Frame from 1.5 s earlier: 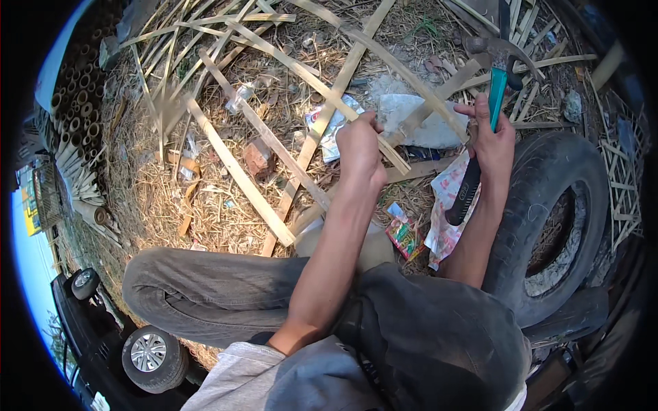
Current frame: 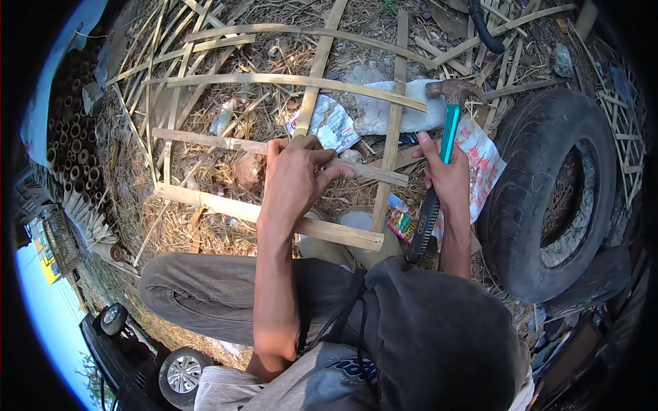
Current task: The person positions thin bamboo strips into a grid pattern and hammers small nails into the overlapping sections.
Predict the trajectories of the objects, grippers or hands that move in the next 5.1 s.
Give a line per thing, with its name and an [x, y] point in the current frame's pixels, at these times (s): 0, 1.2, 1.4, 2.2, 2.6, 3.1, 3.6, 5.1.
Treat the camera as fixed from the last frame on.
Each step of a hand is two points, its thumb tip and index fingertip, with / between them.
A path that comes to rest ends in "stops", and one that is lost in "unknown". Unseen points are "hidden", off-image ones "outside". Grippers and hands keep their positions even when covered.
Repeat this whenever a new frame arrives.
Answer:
claw hammer with teal and black handle: [446, 152] [441, 153] [440, 157] [424, 158] [424, 161] [425, 158] [437, 158] [430, 162]
partly built bamboo strip grid: [296, 152] [302, 143] [301, 142] [301, 142] [304, 141] [301, 141] [300, 141] [308, 138]
left hand: [350, 176]/[331, 162] [396, 108]/[393, 85] [396, 108]/[394, 86] [390, 101]/[390, 89] [389, 102]/[388, 92] [380, 101]/[389, 95] [379, 109]/[388, 98] [391, 109]/[393, 99]
right hand: [423, 136]/[433, 157] [434, 139]/[428, 161] [431, 143]/[422, 166] [412, 146]/[411, 164] [413, 151]/[411, 170] [413, 155]/[409, 173] [427, 149]/[421, 172] [420, 153]/[419, 170]

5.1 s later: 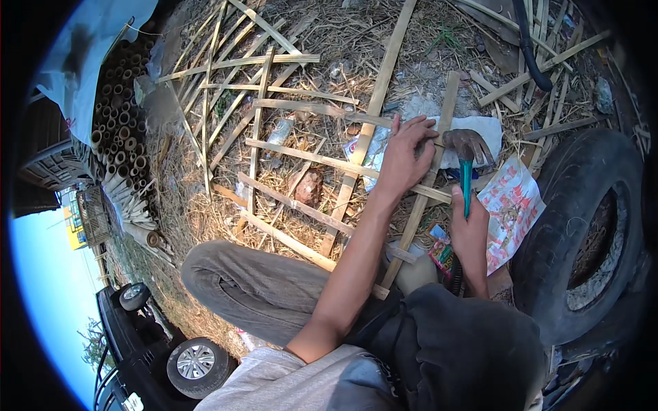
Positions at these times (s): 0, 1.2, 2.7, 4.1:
claw hammer with teal and black handle: [465, 197] [431, 180] [443, 182] [454, 174]
small metal nail: hidden hidden [459, 156] [434, 137]
left hand: [431, 144]/[434, 134] [439, 151]/[412, 139] [440, 157]/[428, 147] [426, 146]/[428, 136]
right hand: [456, 189]/[455, 204] [505, 208]/[507, 206] [457, 152]/[460, 150] [437, 143]/[441, 137]

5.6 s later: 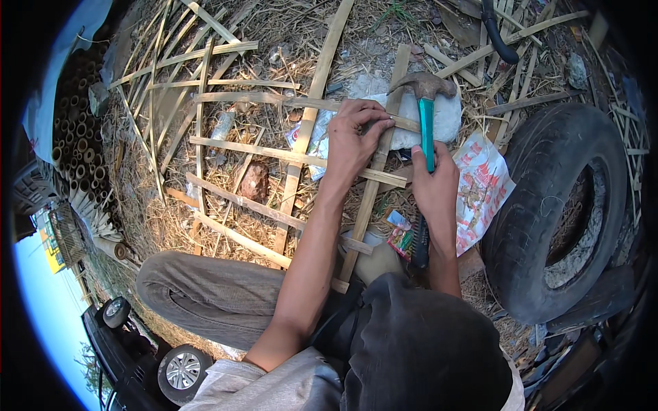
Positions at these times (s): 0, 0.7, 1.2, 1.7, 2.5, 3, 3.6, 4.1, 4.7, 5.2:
claw hammer with teal and black handle: [427, 156] [430, 185] [418, 180] [426, 183] [421, 185] [427, 181] stops
right hand: [415, 146]/[425, 154] [437, 178]/[420, 216] [425, 178]/[414, 216] [431, 180]/[421, 219] [430, 177]/[417, 212] [433, 179]/[423, 213] [430, 176]/[421, 213] [441, 177]/[425, 215] [438, 176]/[419, 213] [431, 182]/[422, 220]

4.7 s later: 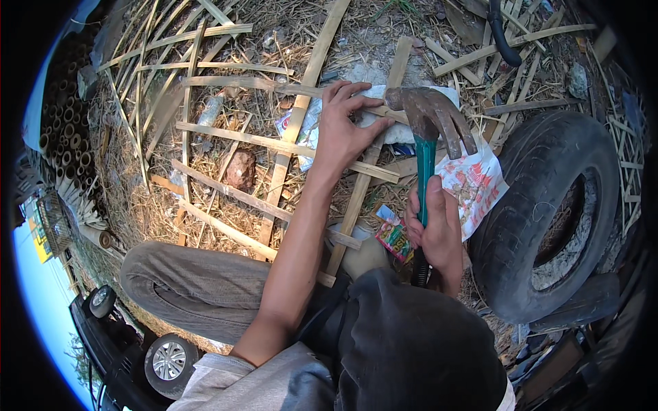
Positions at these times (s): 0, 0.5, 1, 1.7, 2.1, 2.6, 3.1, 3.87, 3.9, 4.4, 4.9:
claw hammer with teal and black handle: [425, 179] [425, 179] [413, 175] [431, 181] [429, 173] [430, 150] [393, 140] [387, 147] [388, 149] [369, 159] [408, 175]
left hand: [384, 124]/[376, 107] [390, 125]/[381, 104] [385, 124]/[380, 105] [394, 122]/[388, 98] [386, 119]/[386, 108] [431, 74]/[430, 69] [381, 67]/[391, 65] [371, 81]/[380, 75] [370, 82]/[378, 75] [363, 108]/[342, 72] [403, 132]/[404, 112]
right hand: [435, 175]/[413, 211] [428, 180]/[415, 217] [409, 177]/[401, 211] [426, 180]/[406, 205] [436, 153]/[417, 183] [443, 125]/[417, 141] [455, 55]/[457, 56] [416, 63]/[426, 72] [419, 67]/[426, 77] [381, 107]/[369, 110] [419, 127]/[408, 128]

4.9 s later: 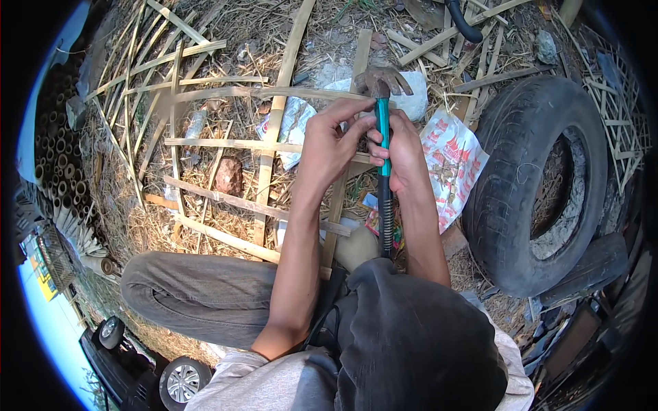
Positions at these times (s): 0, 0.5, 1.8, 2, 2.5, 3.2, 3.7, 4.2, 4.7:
claw hammer with teal and black handle: [383, 159] [374, 150] [403, 140] [424, 98] [401, 6] [331, 94] [343, 110] [345, 111] [336, 115]
small metal nail: hidden hidden [369, 98] [370, 58] hidden hidden hidden hidden hidden
left hand: [370, 118]/[370, 99] [357, 112]/[356, 105] [362, 91]/[369, 96] [357, 54]/[367, 62] [307, 3]/[324, 17] [273, 50]/[286, 49] [293, 58]/[308, 59] [295, 54]/[315, 58] [285, 58]/[303, 62]
right hand: [387, 112]/[377, 115] [377, 110]/[363, 115] [381, 101]/[374, 100] [386, 49]/[385, 50] outside/[332, 5] [274, 57]/[292, 66] [293, 67]/[313, 79] [295, 66]/[314, 82] [287, 69]/[306, 84]

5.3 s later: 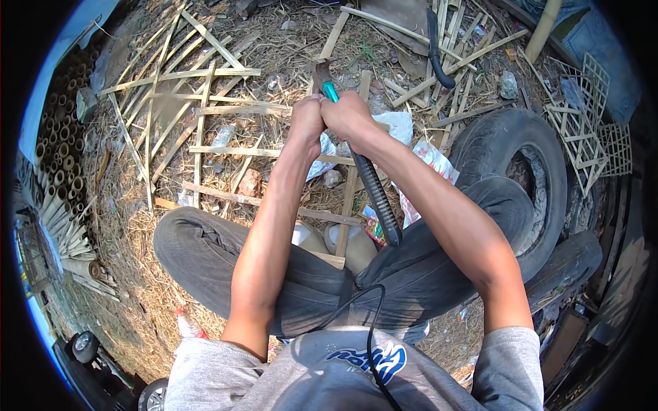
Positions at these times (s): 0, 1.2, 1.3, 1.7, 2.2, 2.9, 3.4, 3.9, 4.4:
claw hammer with teal and black handle: [352, 142] [349, 141] [349, 141] [351, 149] [398, 109] [395, 144] stops
partly built bamboo strip grid: [279, 154] [279, 154] [279, 154] [279, 154] [279, 154] [299, 154] stops
left hand: [317, 95]/[330, 99] [316, 96]/[328, 98] [322, 99]/[325, 97] [321, 116]/[330, 115] [350, 103]/[356, 111] [343, 109]/[342, 110] [343, 112]/[345, 116] [333, 108]/[333, 111] [346, 127]/[344, 124]
right hand: [320, 102]/[330, 115] [321, 100]/[331, 113] [321, 100]/[329, 109] [325, 116]/[330, 123] [363, 66]/[374, 85] [372, 121]/[382, 120] [376, 130]/[381, 127] [369, 131]/[375, 127] [366, 131]/[378, 130]

